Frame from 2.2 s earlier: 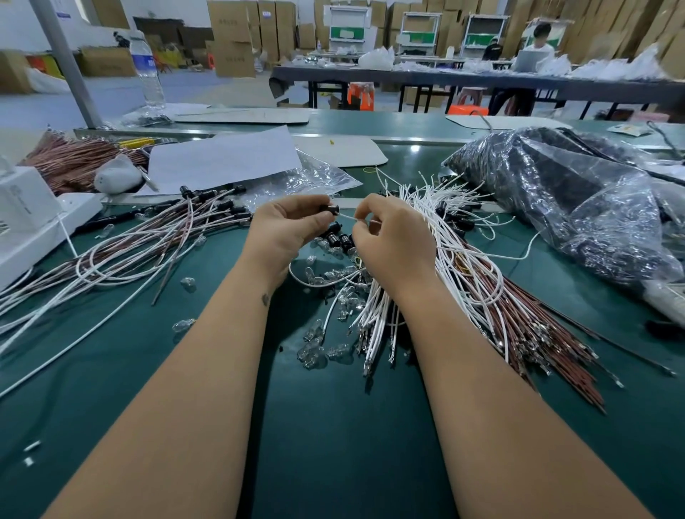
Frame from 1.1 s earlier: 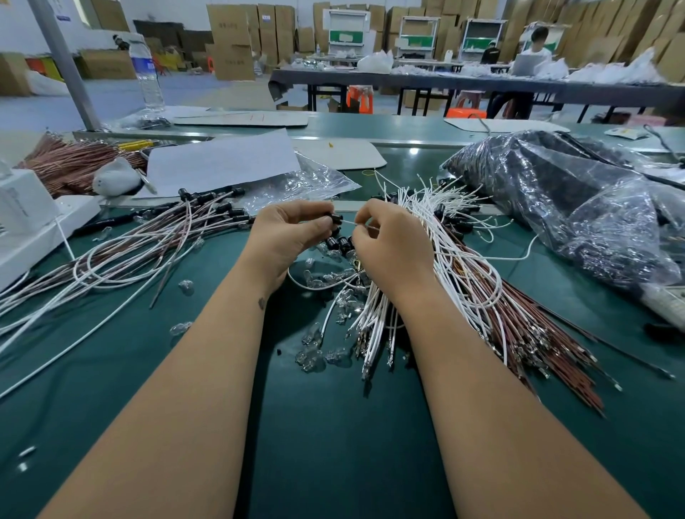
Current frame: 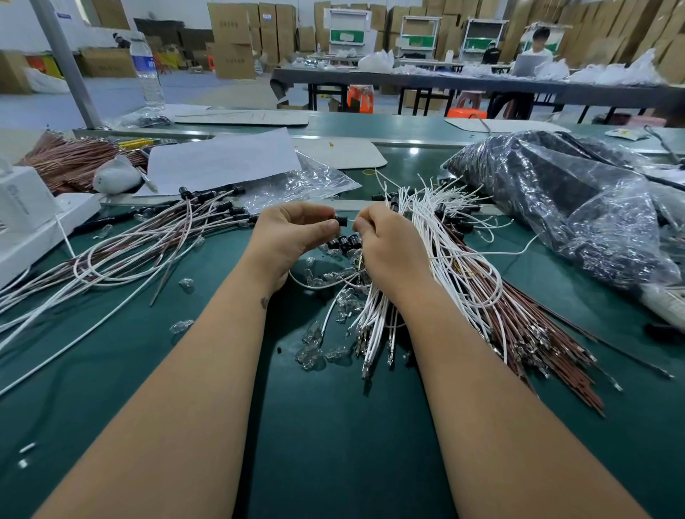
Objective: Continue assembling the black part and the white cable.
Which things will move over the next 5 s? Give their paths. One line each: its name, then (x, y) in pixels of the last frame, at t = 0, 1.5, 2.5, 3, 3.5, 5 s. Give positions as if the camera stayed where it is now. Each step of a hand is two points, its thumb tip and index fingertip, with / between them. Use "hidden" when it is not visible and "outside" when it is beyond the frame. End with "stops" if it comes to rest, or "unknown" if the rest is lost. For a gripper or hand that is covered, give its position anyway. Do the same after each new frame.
black plastic socket: (340, 222) (348, 229) (346, 224) (388, 207) (357, 216) (346, 227)
white wire: (354, 220) (356, 230) (341, 222) (326, 199) (263, 229) (244, 252)
left hand: (337, 230)/(335, 216) (343, 235)/(342, 214) (336, 221)/(337, 208) (267, 199)/(273, 189) (319, 209)/(333, 210) (334, 223)/(338, 222)
right hand: (362, 217)/(355, 230) (361, 229)/(359, 209) (356, 228)/(344, 218) (402, 213)/(394, 213) (371, 217)/(363, 213) (401, 228)/(390, 217)

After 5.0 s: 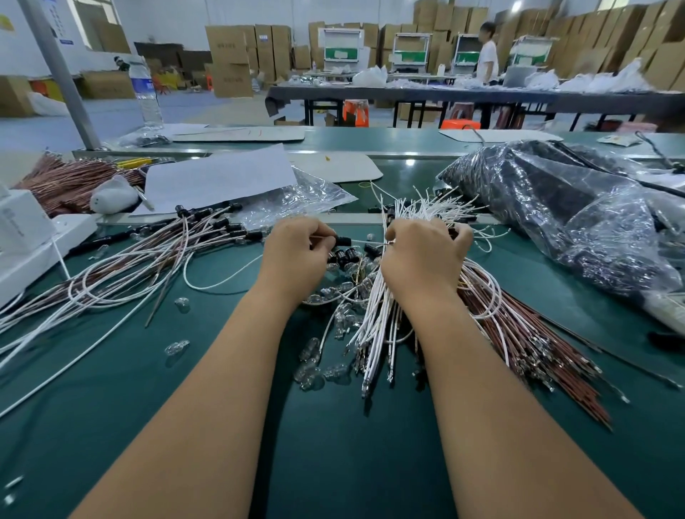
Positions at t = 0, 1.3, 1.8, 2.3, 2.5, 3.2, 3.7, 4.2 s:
black plastic socket: (342, 242) (342, 223) (351, 223) (352, 220) (350, 221) (370, 234) stops
white wire: (241, 270) (229, 289) (230, 288) (222, 291) (220, 290) (238, 285) stops
left hand: (330, 238)/(334, 237) (328, 225)/(333, 225) (339, 228)/(344, 228) (344, 224)/(347, 221) (336, 227)/(349, 220) (362, 231)/(365, 233) (360, 233)/(363, 239) (360, 232)/(362, 238)
right hand: (397, 242)/(387, 231) (357, 220)/(354, 214) (362, 218)/(358, 221) (347, 222)/(347, 217) (355, 221)/(354, 215) (474, 269)/(478, 271) (493, 234)/(487, 241) (517, 224)/(496, 217)

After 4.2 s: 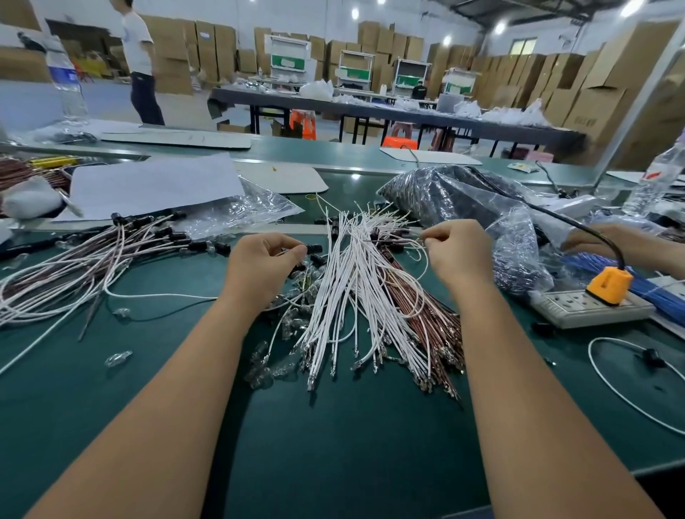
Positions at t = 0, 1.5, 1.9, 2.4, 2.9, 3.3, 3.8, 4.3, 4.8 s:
black plastic socket: (314, 249) (282, 241) (290, 241) (303, 238) (292, 244) (278, 235) (286, 240) (294, 245) (293, 241)
white wire: (180, 295) (158, 290) (160, 292) (247, 237) (158, 268) (154, 295) (154, 294) (155, 300) (153, 301)
brown wire: (417, 238) (301, 238) (263, 240) (241, 239) (260, 240) (172, 283) (172, 288) stops
left hand: (304, 245)/(307, 251) (270, 235)/(274, 243) (277, 242)/(281, 241) (226, 241)/(232, 232) (244, 237)/(248, 239) (264, 234)/(269, 228) (271, 242)/(278, 234) (291, 261)/(285, 246) (284, 247)/(284, 256)
right hand: (435, 240)/(420, 234) (318, 241)/(299, 227) (304, 245)/(290, 230) (310, 236)/(308, 236) (296, 243)/(296, 242) (303, 247)/(300, 233) (306, 233)/(303, 237) stops

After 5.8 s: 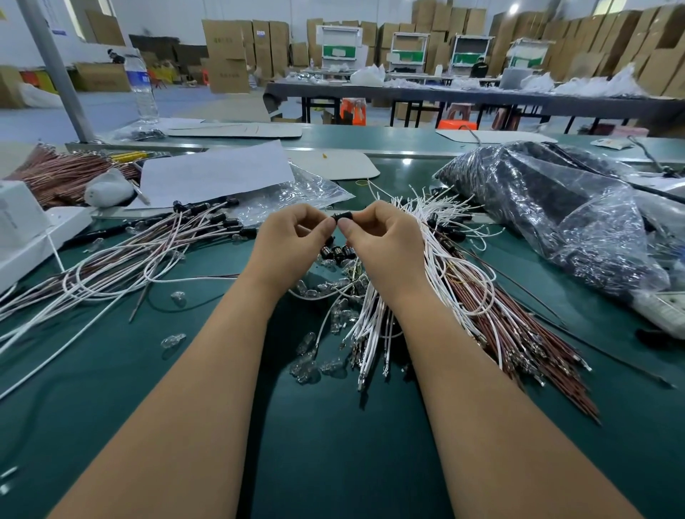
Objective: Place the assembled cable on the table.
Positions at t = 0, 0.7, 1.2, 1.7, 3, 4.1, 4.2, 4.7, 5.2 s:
black plastic socket: (342, 217) (312, 212) (320, 211) (330, 226) (338, 235) (197, 109) (161, 127) hidden hidden
white wire: (205, 278) (189, 283) (193, 274) (201, 274) (201, 275) (129, 112) (115, 133) hidden hidden
brown wire: (228, 276) (200, 290) (218, 270) (236, 249) (231, 254) (146, 110) (125, 130) hidden hidden
small clear bulb: hidden hidden (328, 247) (352, 220) (346, 231) (212, 110) (177, 127) hidden hidden
left hand: (332, 220)/(331, 226) (302, 219)/(310, 218) (311, 218)/(320, 218) (317, 227)/(324, 234) (329, 237)/(332, 242) (106, 107)/(119, 118) (87, 133)/(98, 143) (62, 140)/(79, 148) (191, 180)/(207, 168)
right hand: (343, 222)/(349, 228) (325, 258)/(313, 257) (336, 245)/(322, 246) (357, 217)/(351, 220) (347, 226)/(346, 234) (399, 195)/(389, 196) (399, 198)/(388, 197) (381, 206)/(371, 209) (396, 250)/(400, 258)

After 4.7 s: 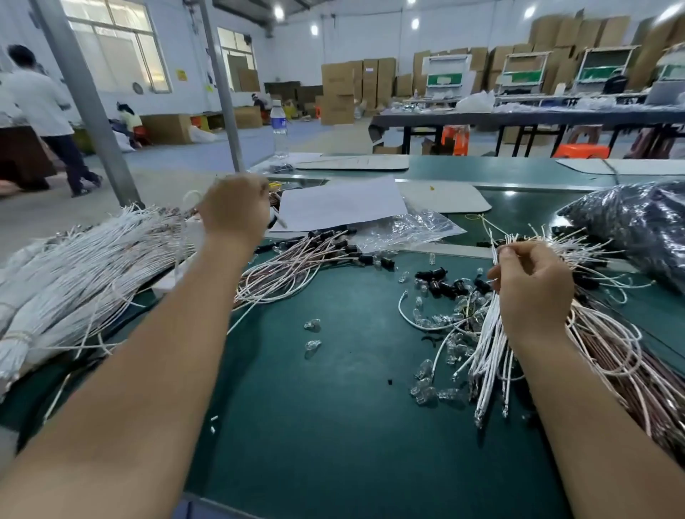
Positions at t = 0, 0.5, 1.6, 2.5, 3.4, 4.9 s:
white wire: hidden hidden (533, 228) (456, 264) (463, 262) (463, 270)
black plastic socket: hidden hidden hidden hidden (430, 255) (456, 269)
left hand: (257, 186)/(263, 190) (335, 215)/(346, 206) (440, 234)/(448, 231) (444, 269)/(434, 248) (430, 268)/(428, 248) (447, 277)/(446, 264)
right hand: (506, 249)/(496, 252) (516, 292)/(523, 302) (569, 239)/(558, 238) (481, 267)/(469, 268) (484, 267)/(471, 264) (474, 273)/(456, 241)

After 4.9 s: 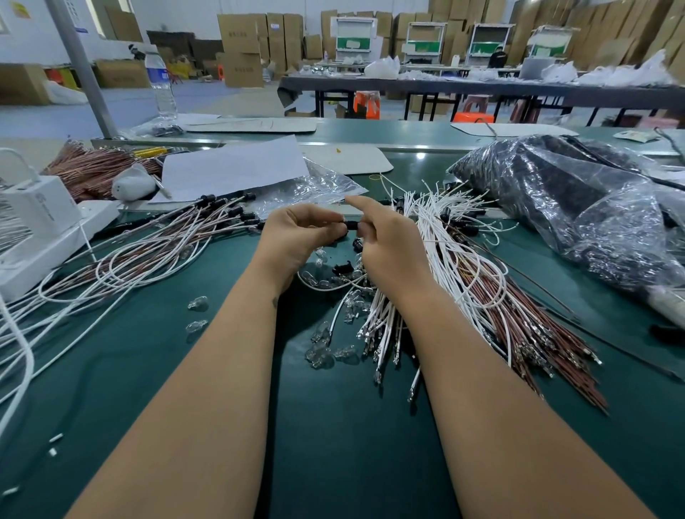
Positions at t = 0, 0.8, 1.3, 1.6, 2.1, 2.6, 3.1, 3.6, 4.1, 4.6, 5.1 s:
white wire: (359, 226) (238, 250) (325, 207) (223, 242) (208, 282) (211, 276) (210, 275) (213, 267) (214, 265) (220, 267) (230, 265)
black plastic socket: (351, 225) (369, 219) (372, 219) (357, 222) (357, 226) (344, 216) (349, 216) (358, 216) (359, 212) (370, 210) (374, 213)
left hand: (344, 234)/(341, 221) (294, 202)/(310, 179) (272, 220)/(287, 186) (324, 217)/(343, 208) (340, 223)/(346, 226) (332, 215)/(337, 218) (335, 215)/(340, 215) (344, 218)/(348, 218) (349, 213)/(349, 215) (362, 211)/(364, 208) (367, 210)/(369, 211)
right hand: (369, 227)/(349, 195) (379, 218)/(372, 219) (389, 224)/(381, 221) (373, 225)/(363, 221) (366, 225)/(360, 228) (368, 219)/(365, 212) (372, 212)/(369, 224) (383, 220)/(374, 226) (372, 201)/(365, 211) (379, 199)/(372, 203) (495, 251)/(485, 251)

